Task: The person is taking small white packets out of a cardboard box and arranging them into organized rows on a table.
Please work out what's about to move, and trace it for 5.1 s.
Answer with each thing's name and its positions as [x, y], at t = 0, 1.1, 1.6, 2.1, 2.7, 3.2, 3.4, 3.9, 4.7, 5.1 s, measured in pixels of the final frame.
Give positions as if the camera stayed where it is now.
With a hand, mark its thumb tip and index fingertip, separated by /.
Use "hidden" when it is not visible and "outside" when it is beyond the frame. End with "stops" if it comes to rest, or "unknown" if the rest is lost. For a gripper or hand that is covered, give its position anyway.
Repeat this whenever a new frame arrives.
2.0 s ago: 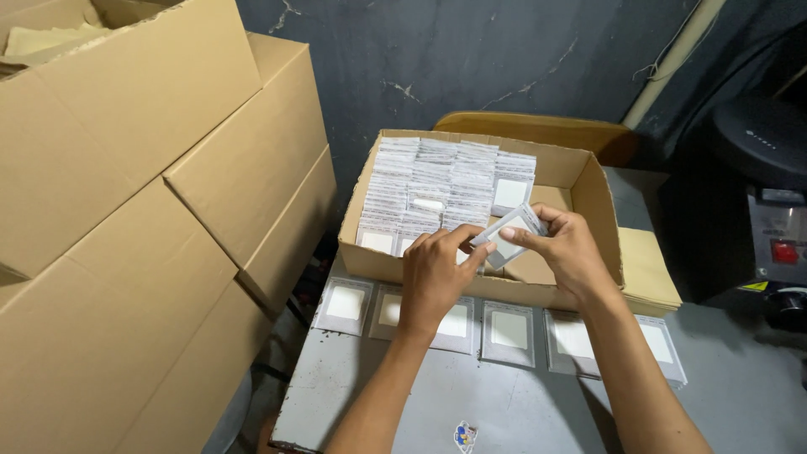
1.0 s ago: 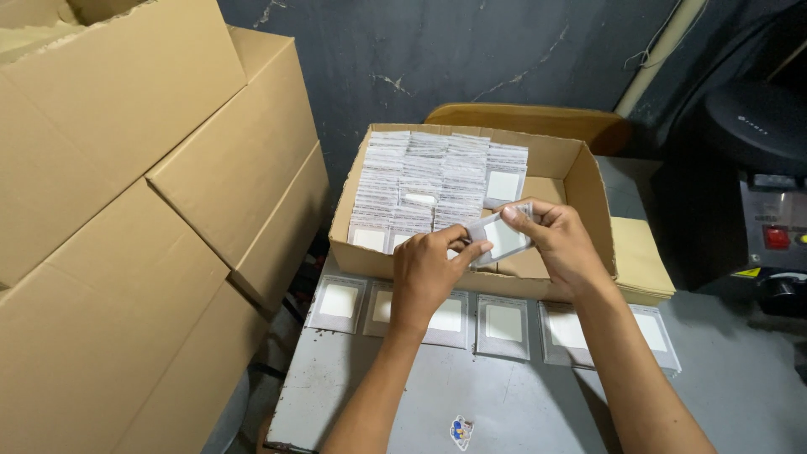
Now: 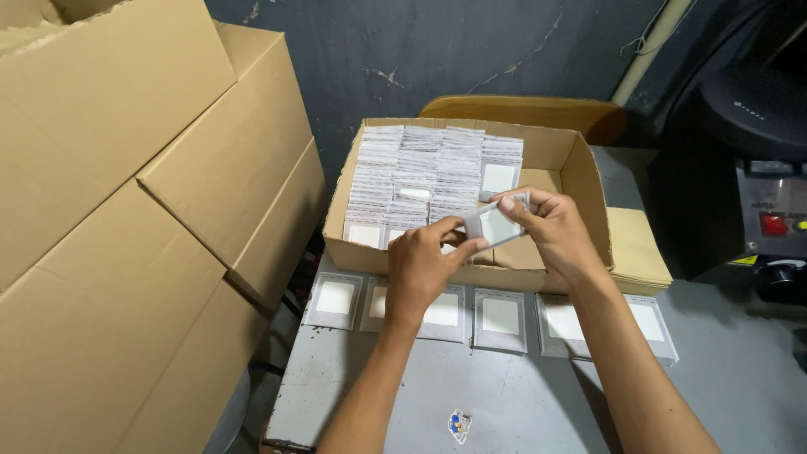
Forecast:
white packet in clear sleeve: [498, 223] [497, 216] [477, 237] [485, 252] [476, 238] [483, 223] [496, 216] [489, 218] [487, 222] [482, 228]
left hand: [487, 243]/[469, 229] [472, 215]/[462, 208] [469, 225]/[434, 183] [471, 220]/[461, 225] [452, 208]/[453, 230] [472, 221]/[449, 188] [470, 218]/[447, 190] [463, 215]/[441, 186] [477, 229]/[454, 189] [469, 214]/[461, 221]
right hand: [500, 201]/[495, 196] [485, 232]/[490, 210] [502, 217]/[485, 207] [479, 234]/[477, 202] [484, 233]/[478, 197] [492, 223]/[494, 187] [490, 230]/[497, 182] [484, 230]/[489, 209] [486, 226]/[486, 199] [488, 220]/[484, 213]

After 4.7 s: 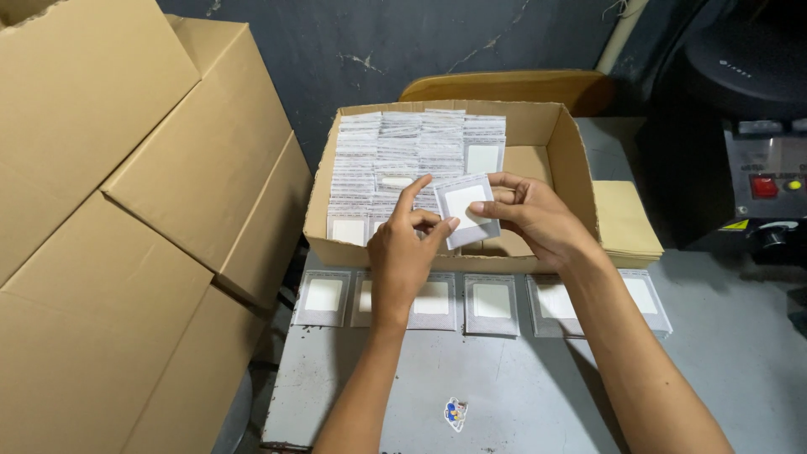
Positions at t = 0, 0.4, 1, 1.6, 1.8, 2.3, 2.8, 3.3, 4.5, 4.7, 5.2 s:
white packet in clear sleeve: [467, 209] [462, 216] [467, 225] [468, 200] [478, 187] [477, 187] [493, 173] [566, 168] [649, 292] stops
left hand: [456, 218]/[430, 178] [446, 203]/[441, 210] [446, 204]/[449, 213] [460, 221]/[441, 204] [458, 228]/[446, 208] [460, 236]/[446, 235] [456, 231]/[447, 232] [463, 223]/[462, 213] [599, 343]/[605, 300] [614, 357]/[620, 312] [614, 362]/[621, 311]
right hand: [465, 214]/[464, 185] [467, 207]/[464, 200] [468, 196]/[462, 190] [467, 203]/[468, 186] [475, 190]/[478, 173] [475, 189]/[480, 170] [497, 173]/[505, 160] [579, 169]/[585, 159] [669, 287]/[657, 284] [666, 289]/[657, 283] [666, 288]/[661, 277]

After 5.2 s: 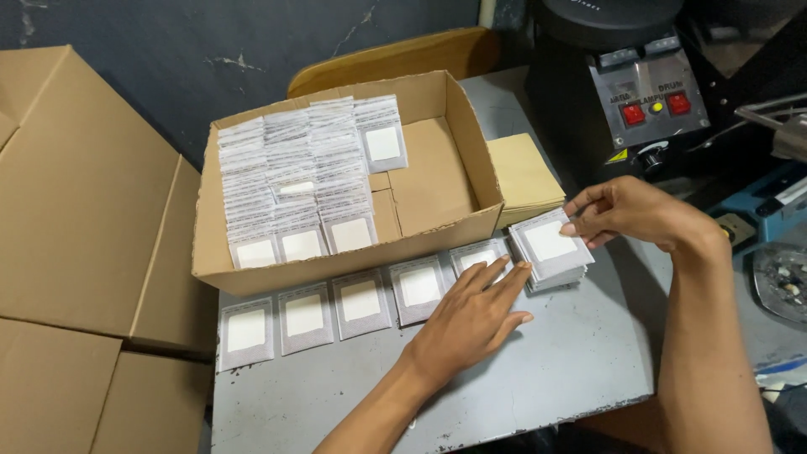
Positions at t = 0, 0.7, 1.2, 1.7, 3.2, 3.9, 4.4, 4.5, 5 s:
white packet in clear sleeve: [551, 242] [548, 244] [547, 245] [547, 248] [528, 268] stops
left hand: [530, 319]/[528, 268] [528, 315]/[525, 262] [526, 314]/[528, 263] [527, 314]/[532, 265] [308, 221]/[316, 202] [297, 232]/[292, 212] [297, 234]/[308, 215] stops
right hand: [568, 232]/[563, 222] [570, 233]/[578, 219] [561, 234]/[581, 226] [557, 244]/[585, 229] [535, 198]/[529, 201] [493, 194]/[482, 201] [390, 157]/[397, 127] [393, 156]/[401, 129] [373, 164]/[393, 151]

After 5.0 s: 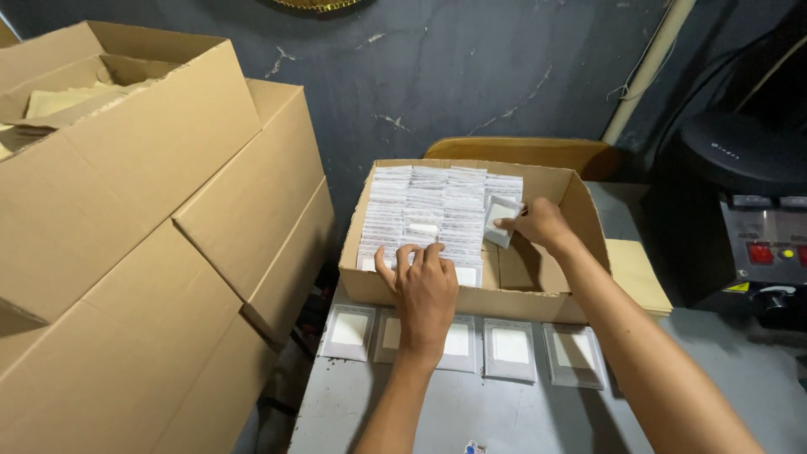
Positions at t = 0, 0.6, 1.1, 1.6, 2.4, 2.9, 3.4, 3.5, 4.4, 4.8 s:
white packet in clear sleeve: [503, 219] [496, 225] [481, 257] [480, 266] [473, 267] [483, 242] [483, 232] [484, 233] [495, 241] [493, 235]
left hand: [439, 259]/[444, 252] [447, 244]/[440, 221] [472, 247]/[466, 246] [470, 246]/[466, 254] [457, 244]/[459, 257] [477, 256]/[459, 247] [470, 251]/[463, 241] [470, 250]/[462, 242] [484, 259]/[470, 273] [484, 257]/[470, 271]
right hand: [499, 226]/[515, 221] [494, 226]/[498, 211] [484, 253]/[483, 243] [491, 248]/[486, 241] [489, 251]/[482, 249] [485, 268]/[484, 243] [494, 243]/[490, 239] [498, 238]/[494, 244] [486, 270]/[489, 230] [489, 262]/[490, 237]

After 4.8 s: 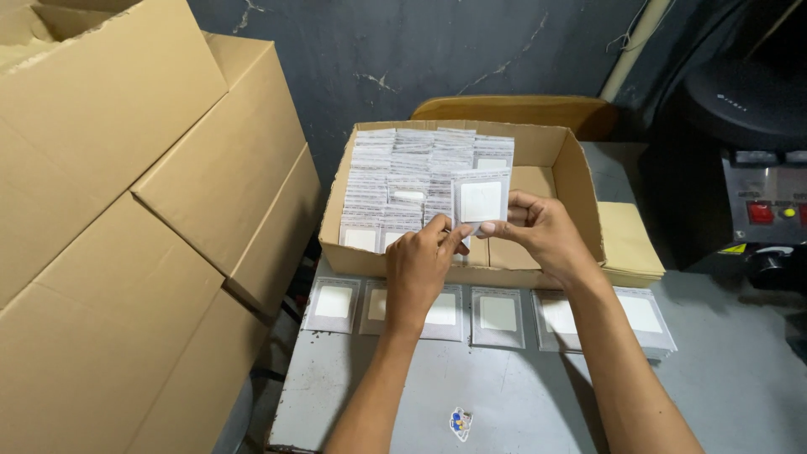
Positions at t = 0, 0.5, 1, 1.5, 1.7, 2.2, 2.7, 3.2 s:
white packet in clear sleeve: [480, 202] [475, 198] [479, 238] [475, 262] [474, 260] [473, 239] [494, 215] [503, 216]
left hand: [471, 226]/[457, 241] [445, 215]/[452, 236] [467, 228]/[448, 196] [468, 226]/[461, 235] [459, 220]/[455, 237] [459, 225]/[444, 200] stops
right hand: [476, 231]/[477, 204] [491, 210]/[478, 195] [470, 237]/[470, 226] [477, 238]/[474, 203] [483, 233]/[481, 205] [480, 237]/[480, 199] [489, 213]/[498, 192] [497, 221]/[511, 190]

